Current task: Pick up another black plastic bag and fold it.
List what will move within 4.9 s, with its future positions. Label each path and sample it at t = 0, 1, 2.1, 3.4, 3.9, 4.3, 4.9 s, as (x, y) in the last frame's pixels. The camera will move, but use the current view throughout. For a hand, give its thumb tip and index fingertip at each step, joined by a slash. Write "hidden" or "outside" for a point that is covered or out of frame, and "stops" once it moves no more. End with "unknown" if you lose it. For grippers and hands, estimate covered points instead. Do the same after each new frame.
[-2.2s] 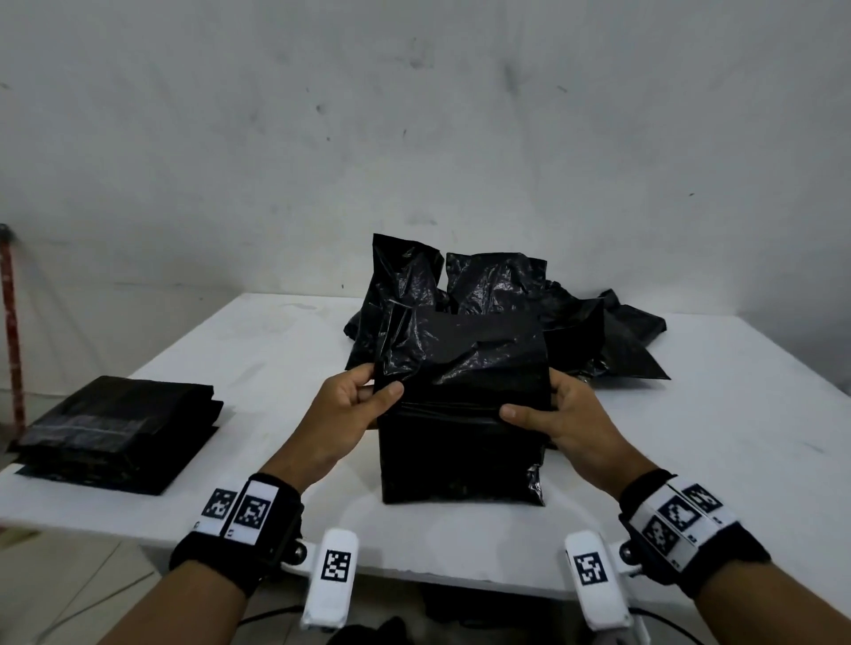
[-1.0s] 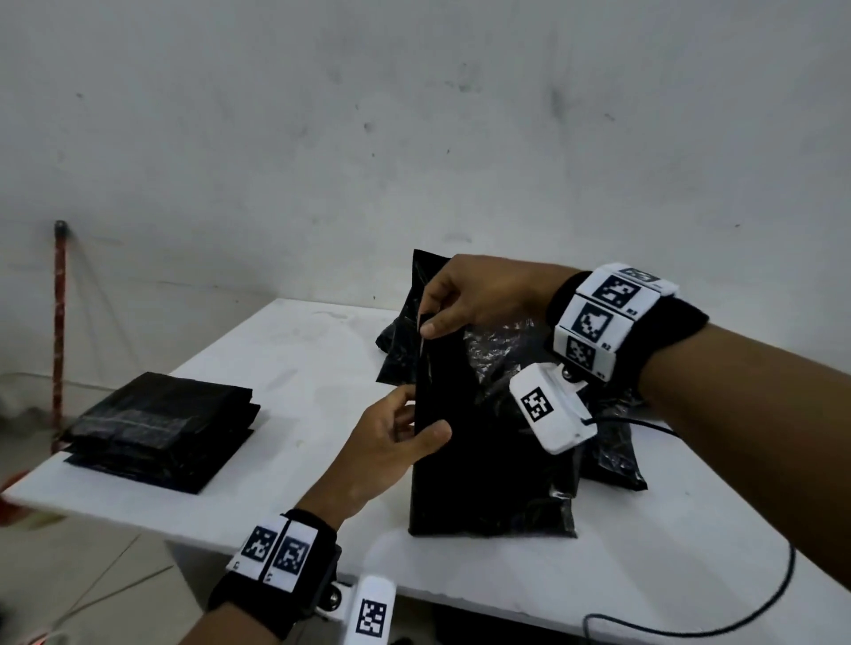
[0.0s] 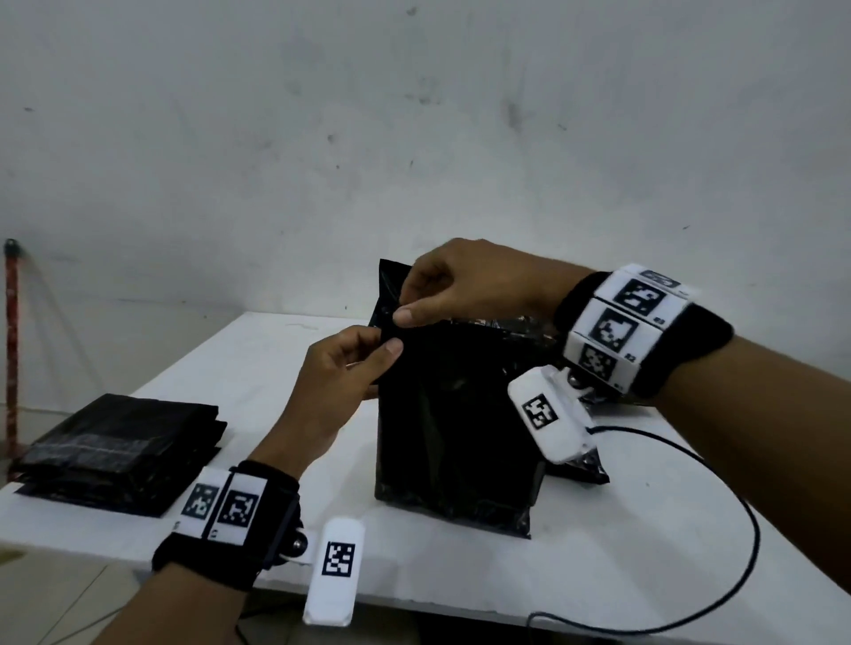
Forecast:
black plastic bag: (456, 426) (450, 405) (444, 428) (443, 431) stops
left hand: (395, 343)/(397, 347) (378, 344)/(365, 352) (381, 385)/(376, 368) (360, 385)/(368, 374) (367, 409)/(364, 379) (369, 415)/(364, 378) (373, 415)/(376, 377)
right hand: (396, 319)/(408, 309) (539, 332)/(535, 344) (527, 374)/(522, 357) (521, 383)/(514, 371) (517, 402)/(511, 371) (512, 410)/(509, 373) (506, 415)/(502, 375)

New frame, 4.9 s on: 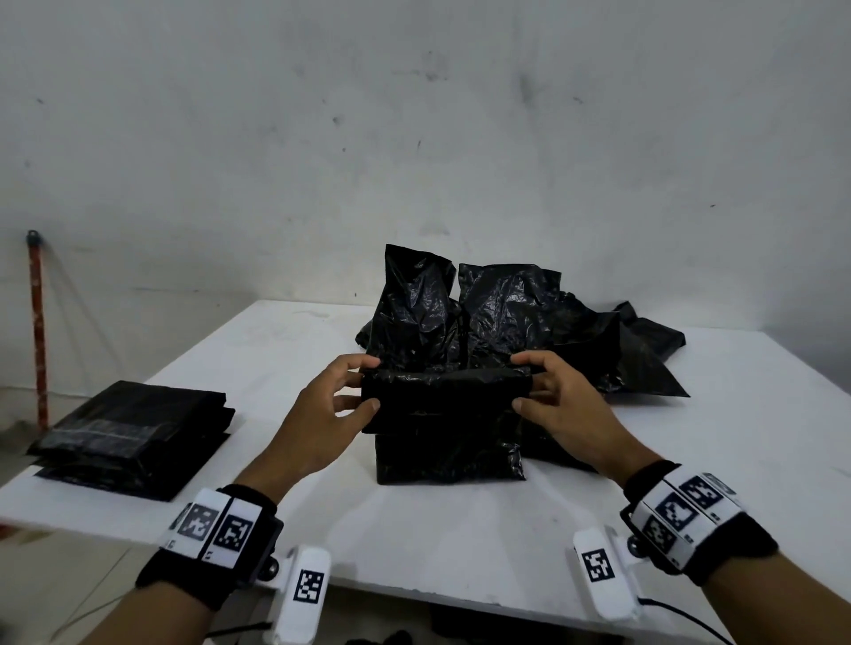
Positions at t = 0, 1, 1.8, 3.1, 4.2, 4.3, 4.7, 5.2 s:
black plastic bag: (447, 424) (452, 431) (466, 446) (490, 476) (501, 485) (502, 484) (503, 482) (515, 489)
left hand: (376, 403)/(379, 365) (392, 400)/(372, 357) (381, 424)/(362, 367) (465, 503)/(476, 397) (474, 539)/(490, 407) (475, 537)/(490, 409) (479, 549)/(491, 408) (491, 566)/(509, 416)
right hand: (514, 404)/(509, 363) (508, 397)/(507, 375) (513, 392)/(503, 359) (482, 375)/(458, 351) (489, 369)/(464, 354) (490, 370)/(465, 354) (481, 366)/(459, 352) (521, 366)/(496, 340)

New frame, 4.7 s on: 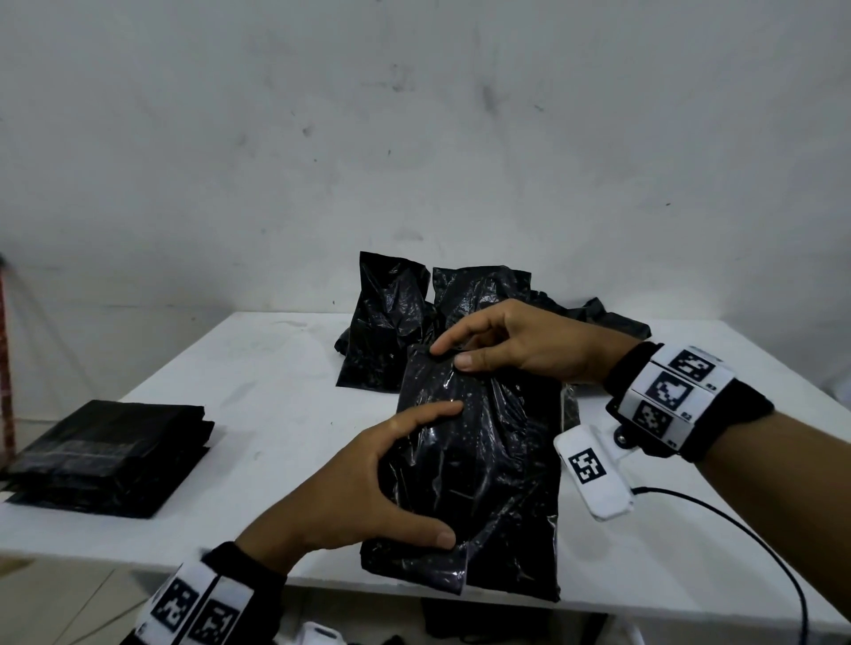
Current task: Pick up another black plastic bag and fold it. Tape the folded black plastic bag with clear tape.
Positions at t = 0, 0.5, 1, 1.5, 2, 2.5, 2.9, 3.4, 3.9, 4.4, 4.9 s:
black plastic bag: (475, 472) (487, 478) (636, 516) (796, 592) (843, 626) (836, 632) (831, 634) outside outside outside outside
left hand: (454, 537)/(461, 403) (466, 552)/(478, 410) (620, 604)/(636, 447) outside/(803, 530) outside/(828, 539) outside/(850, 567) outside outside outside/(845, 575) outside/(828, 581) outside/(837, 579)
right hand: (450, 364)/(430, 352) (489, 363)/(465, 339) (845, 369)/(841, 357) outside outside outside outside outside outside outside outside

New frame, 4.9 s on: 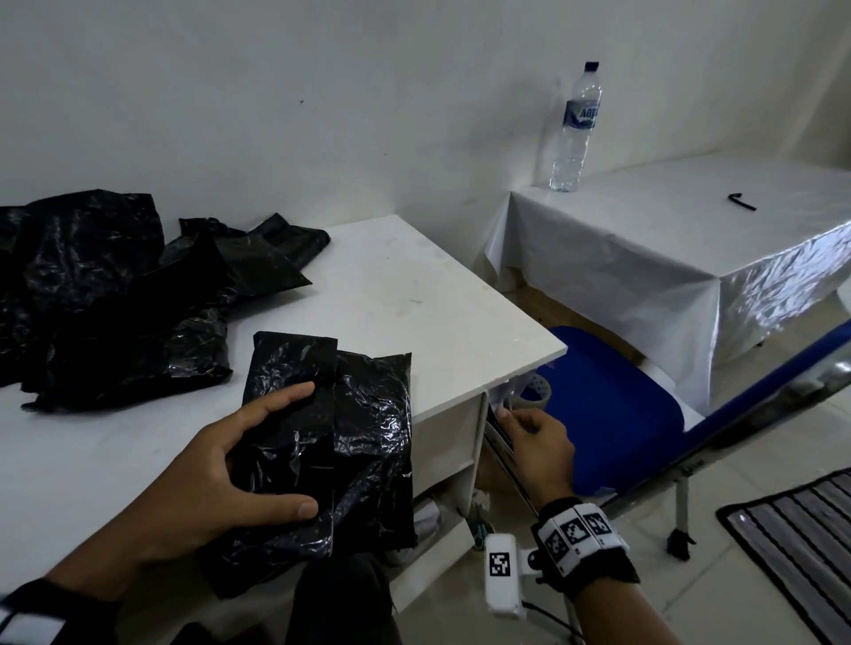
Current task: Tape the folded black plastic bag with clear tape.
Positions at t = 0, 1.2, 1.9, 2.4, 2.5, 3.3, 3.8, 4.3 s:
black plastic bag: (328, 450) (322, 466) (506, 382) (399, 359) (389, 360) (373, 370) stops
piece of clear tape: (505, 398) (517, 409) (522, 403) (525, 400) (525, 398) (523, 400) stops
left hand: (317, 533)/(319, 396) (299, 569)/(309, 410) (493, 435)/(467, 341) (410, 381)/(389, 315) (406, 373)/(381, 315) (520, 403)/(523, 432) (522, 415)/(525, 422) (516, 413)/(518, 424)
right hand: (505, 405)/(505, 416) (532, 434)/(546, 427) (522, 446)/(518, 435) (524, 442)/(519, 434) (523, 441)/(519, 433) (530, 438)/(514, 430) (540, 412)/(537, 379) (540, 406)/(542, 380)

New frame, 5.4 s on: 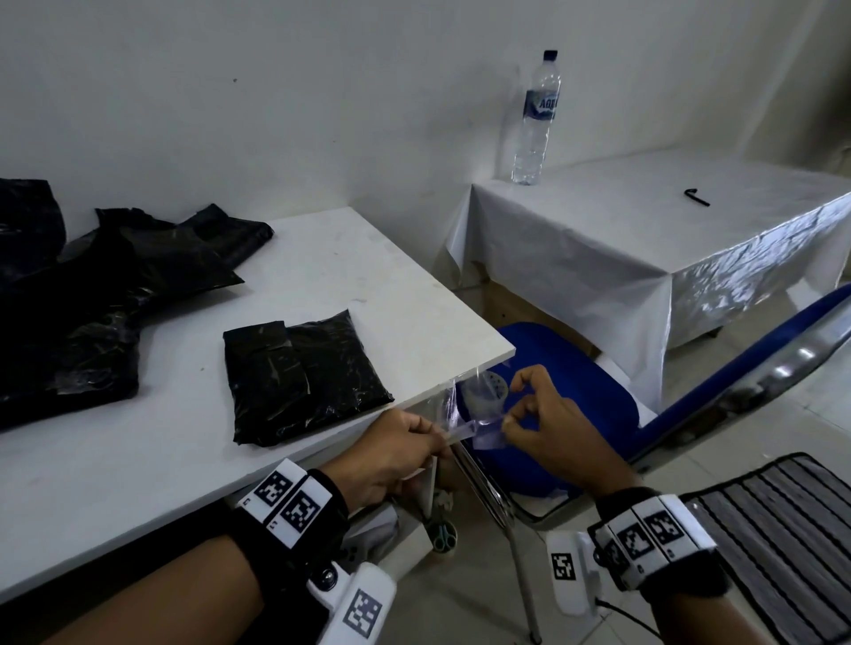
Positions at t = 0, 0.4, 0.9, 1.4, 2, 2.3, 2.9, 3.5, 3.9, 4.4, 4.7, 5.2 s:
black plastic bag: (302, 378) (302, 378) (302, 378) (302, 378) (302, 378) (302, 378) (302, 378) (301, 376) (271, 392) (225, 399) (213, 399) (199, 405)
piece of clear tape: (449, 415) (457, 413) (455, 411) (452, 421) (465, 406) (476, 416) (412, 337) (333, 345) (327, 369) (291, 389) (268, 364) (211, 375)
left hand: (445, 438)/(452, 445) (436, 445)/(440, 443) (464, 431)/(465, 435) (466, 452)/(454, 440) (476, 435)/(466, 418) (486, 441)/(469, 399) (330, 445)/(327, 407) (270, 358)/(258, 341) (249, 392)/(238, 339) (213, 418)/(195, 330) (207, 428)/(180, 328) (194, 441)/(162, 331)
right hand: (508, 420)/(511, 398) (516, 420)/(514, 405) (511, 424)/(512, 408) (517, 418)/(515, 404) (531, 354)/(518, 366) (468, 353)/(476, 353) (410, 336)/(397, 305) (339, 341)/(326, 315) (331, 368)/(316, 337) (294, 392)/(283, 356) (268, 391)/(260, 321) (212, 421)/(206, 323)

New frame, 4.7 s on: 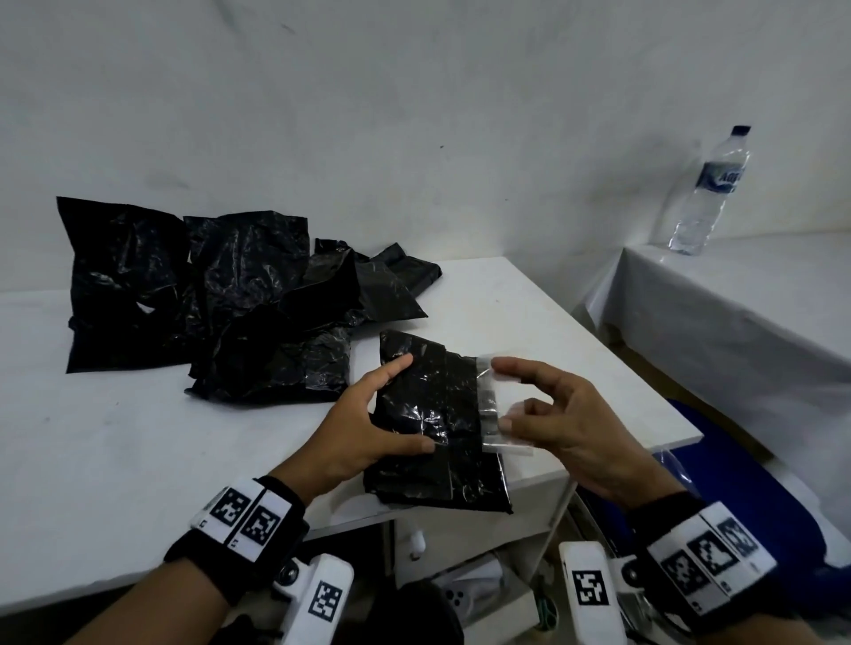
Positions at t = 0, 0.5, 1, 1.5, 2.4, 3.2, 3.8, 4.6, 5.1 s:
black plastic bag: (435, 423) (425, 426) (421, 426) (423, 426) (427, 428) (399, 438) stops
piece of clear tape: (500, 406) (448, 404) (437, 405) (437, 405) (439, 415) (400, 429) (400, 431) (401, 434) (406, 434)
left hand: (436, 449)/(417, 357) (426, 458)/(406, 357) (421, 461)/(400, 359) (422, 461)/(401, 358) (435, 471)/(405, 359) (351, 412)/(368, 366) (406, 500)/(393, 430) (394, 488)/(390, 438) (392, 478)/(388, 428)
right hand: (500, 431)/(494, 366) (446, 444)/(447, 358) (429, 449)/(430, 360) (424, 459)/(429, 358) (429, 502)/(438, 366) (430, 434)/(448, 399) (413, 463)/(425, 408) (421, 460)/(430, 410) (427, 452)/(433, 409)

